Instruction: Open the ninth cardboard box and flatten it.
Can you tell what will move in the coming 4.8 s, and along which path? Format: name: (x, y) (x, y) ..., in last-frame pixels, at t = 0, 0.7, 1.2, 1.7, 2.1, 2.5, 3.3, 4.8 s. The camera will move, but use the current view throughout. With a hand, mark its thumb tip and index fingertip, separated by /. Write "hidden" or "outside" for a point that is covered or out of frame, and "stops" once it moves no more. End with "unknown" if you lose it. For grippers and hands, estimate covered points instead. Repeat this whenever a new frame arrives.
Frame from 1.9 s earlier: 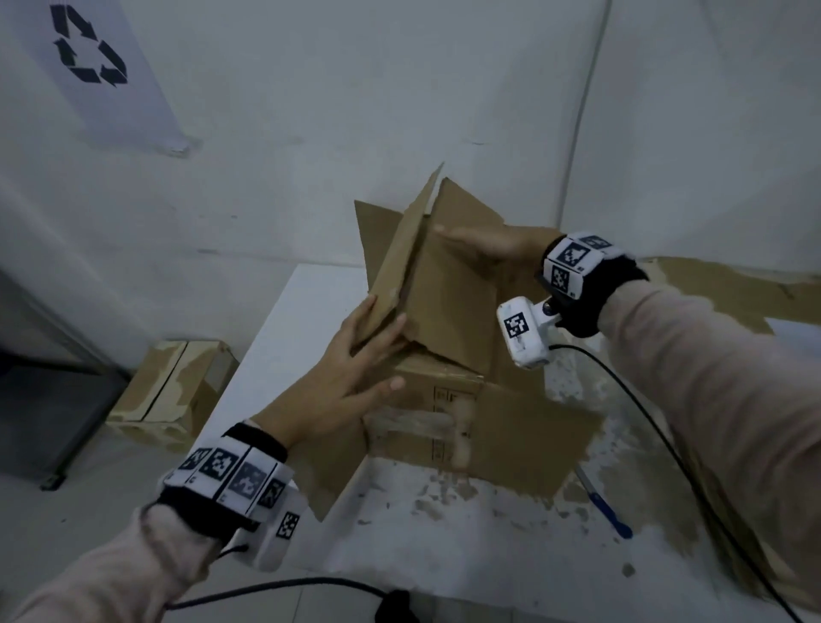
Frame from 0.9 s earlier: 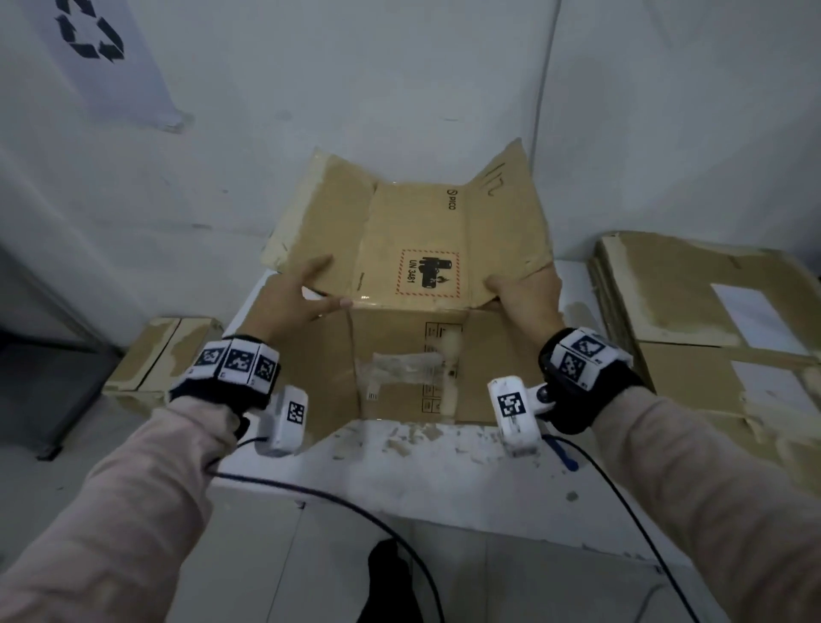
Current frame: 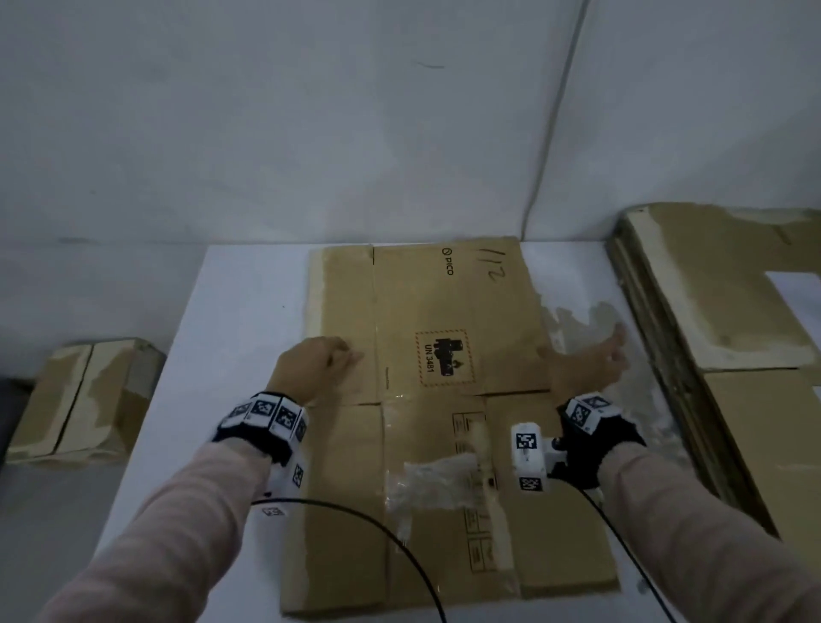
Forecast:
cardboard box marked 112 with printed label: (436, 411) (418, 356) (428, 369) (439, 395) (456, 443) (451, 460) (421, 511) outside
left hand: (357, 353)/(347, 351) (414, 303)/(401, 285) (411, 312)/(401, 284) (417, 393)/(405, 355) (397, 495)/(385, 444) (360, 531)/(302, 498) (262, 527)/(265, 492) (742, 463)/(741, 466)
right hand: (542, 345)/(615, 327) (434, 298)/(441, 284) (429, 366)/(424, 343) (450, 385)/(461, 355) (503, 485)/(508, 433) (555, 523)/(601, 482) (542, 548)/(582, 502) outside

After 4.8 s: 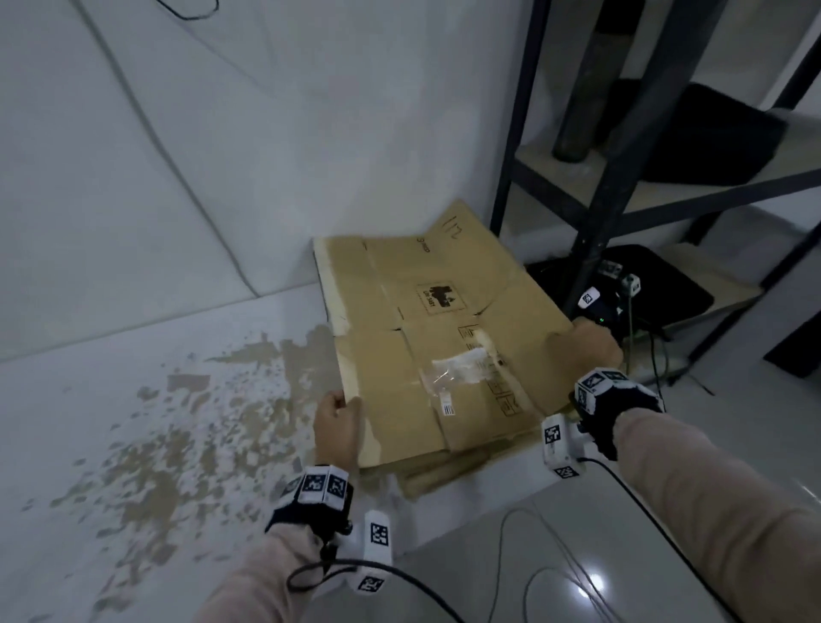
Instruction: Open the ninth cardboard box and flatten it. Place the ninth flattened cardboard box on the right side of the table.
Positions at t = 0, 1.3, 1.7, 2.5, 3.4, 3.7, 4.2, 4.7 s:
cardboard box marked 112 with printed label: (443, 334) (463, 333) (447, 322) stops
left hand: (354, 400)/(355, 403) (344, 424)/(338, 403) (63, 569)/(80, 552) outside outside outside outside outside
right hand: (563, 339)/(573, 338) (445, 340)/(445, 337) (158, 431)/(152, 439) outside outside outside outside outside

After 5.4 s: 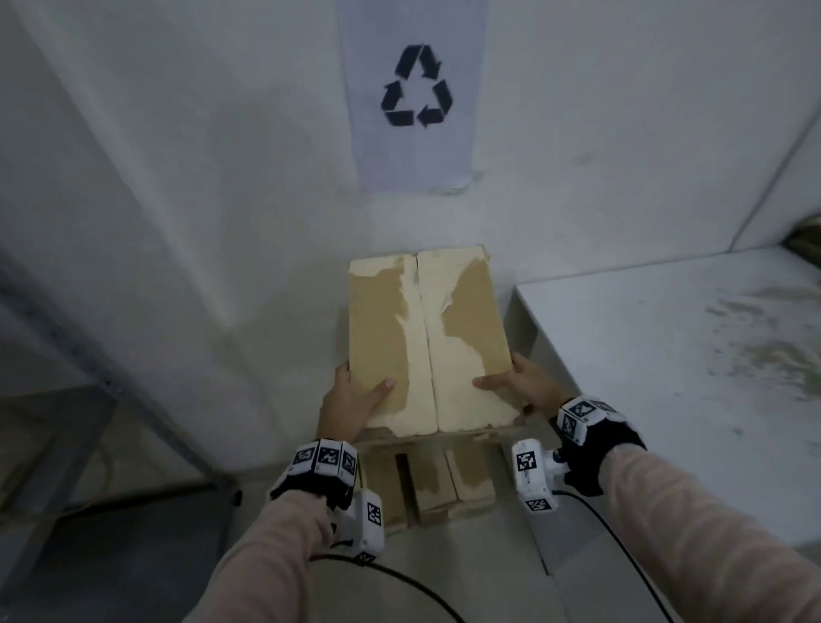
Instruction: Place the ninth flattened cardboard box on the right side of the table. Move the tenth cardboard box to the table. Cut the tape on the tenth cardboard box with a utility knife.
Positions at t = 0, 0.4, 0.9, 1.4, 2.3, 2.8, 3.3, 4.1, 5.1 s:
cardboard box with torn pale seam: (430, 344) (631, 321) (789, 332) (815, 313) outside outside outside (806, 320) (814, 317)
left hand: (393, 377)/(358, 360) (602, 349)/(547, 328) (773, 346)/(714, 325) (808, 313)/(756, 311) outside outside outside (820, 311)/(770, 321) (780, 273)/(723, 263)
right hand: (473, 386)/(484, 356) (705, 364)/(705, 332) outside outside outside outside outside outside outside

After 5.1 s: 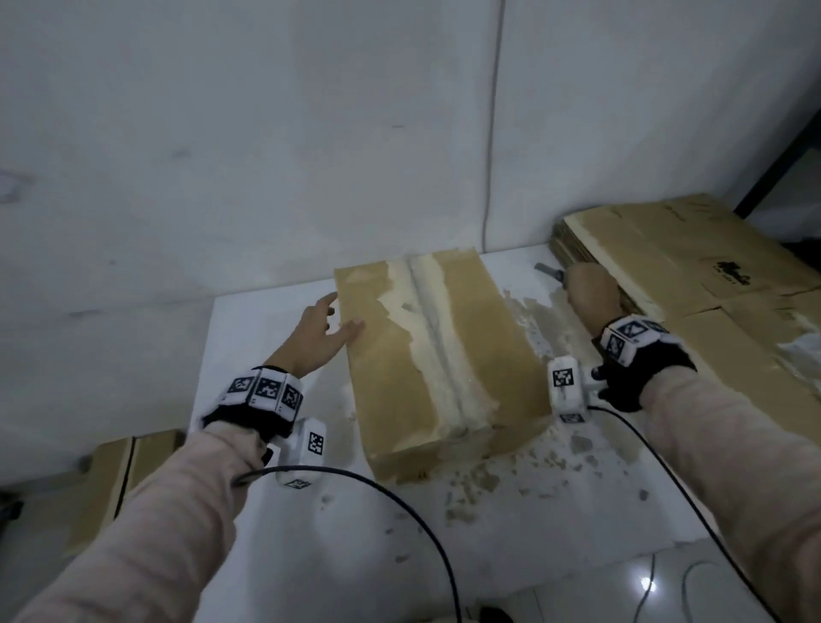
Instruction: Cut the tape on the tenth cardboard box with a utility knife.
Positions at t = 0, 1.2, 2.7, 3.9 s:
cardboard box with torn pale seam: (439, 360) (412, 353) (419, 361) (430, 363)
blue utility knife: (554, 274) (386, 245) (393, 267) (406, 297)
left hand: (361, 315)/(336, 293) (375, 296)/(382, 274) (385, 296)/(384, 274) (406, 320)/(385, 286)
right hand: (564, 282)/(560, 298) (415, 261)/(424, 266) (413, 297)/(426, 292) (431, 320)/(437, 322)

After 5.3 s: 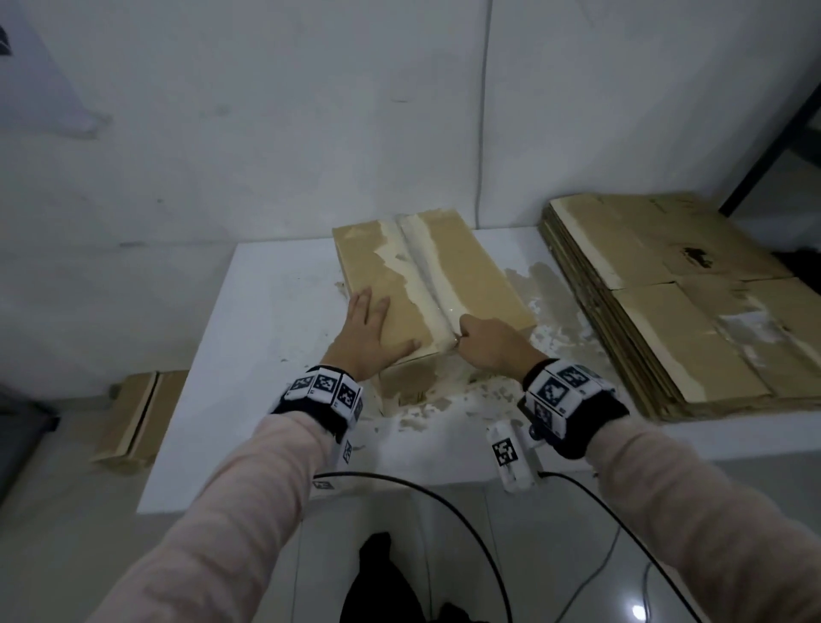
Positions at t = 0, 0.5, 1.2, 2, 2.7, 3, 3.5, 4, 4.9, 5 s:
blue utility knife: (457, 337) (473, 351) (468, 374) (466, 347) (470, 339) (505, 339) (488, 298) (433, 299) (511, 273) (524, 280)
left hand: (417, 341)/(382, 294) (431, 350)/(380, 300) (398, 344)/(413, 327) (373, 378)/(397, 348) (375, 371)/(407, 340) (375, 383)/(408, 348) (374, 371)/(406, 337) (352, 305)/(355, 286) (462, 340)/(438, 318) (479, 353)/(456, 319)
right hand: (463, 340)/(471, 344) (474, 353)/(478, 353) (457, 368)/(466, 379) (462, 355)/(467, 366) (469, 346)/(474, 353) (498, 343)/(515, 362) (486, 299)/(486, 295) (425, 300)/(431, 305) (496, 286)/(496, 301) (509, 291)/(517, 306)

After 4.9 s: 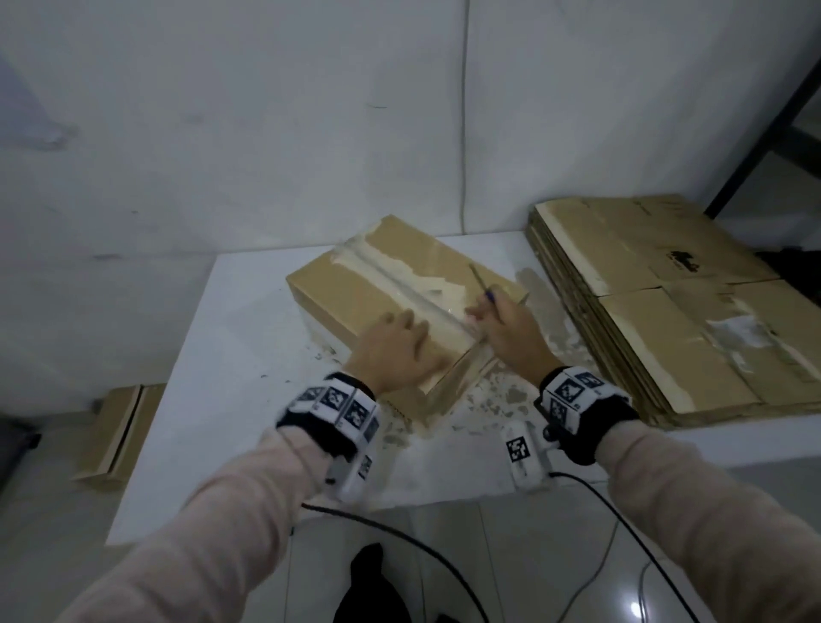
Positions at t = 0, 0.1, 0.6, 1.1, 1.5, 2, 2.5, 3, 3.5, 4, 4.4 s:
cardboard box with torn pale seam: (404, 311) (407, 311) (406, 318) (406, 321) (406, 320) (403, 316) (394, 317) (391, 316) (377, 312) (373, 309) (401, 308)
blue utility knife: (486, 290) (501, 296) (479, 334) (463, 379) (453, 367) (453, 356) (545, 341) (490, 393) stops
left hand: (443, 355)/(420, 331) (461, 368)/(438, 332) (410, 372)/(403, 349) (400, 369)/(388, 382) (378, 381)/(388, 383) (381, 383)/(393, 370) (372, 372)/(371, 363) (359, 352)/(361, 336) (358, 339)/(354, 311) (357, 337)/(355, 311) (369, 343)/(379, 315)
right hand: (477, 299)/(478, 314) (491, 302)/(500, 317) (469, 334)/(477, 346) (451, 369)/(466, 383) (443, 357)/(461, 363) (446, 346)/(464, 357) (544, 336)/(549, 360) (510, 296)/(518, 298) (386, 323)/(423, 287) (389, 302)/(371, 257) (509, 281)/(507, 266)

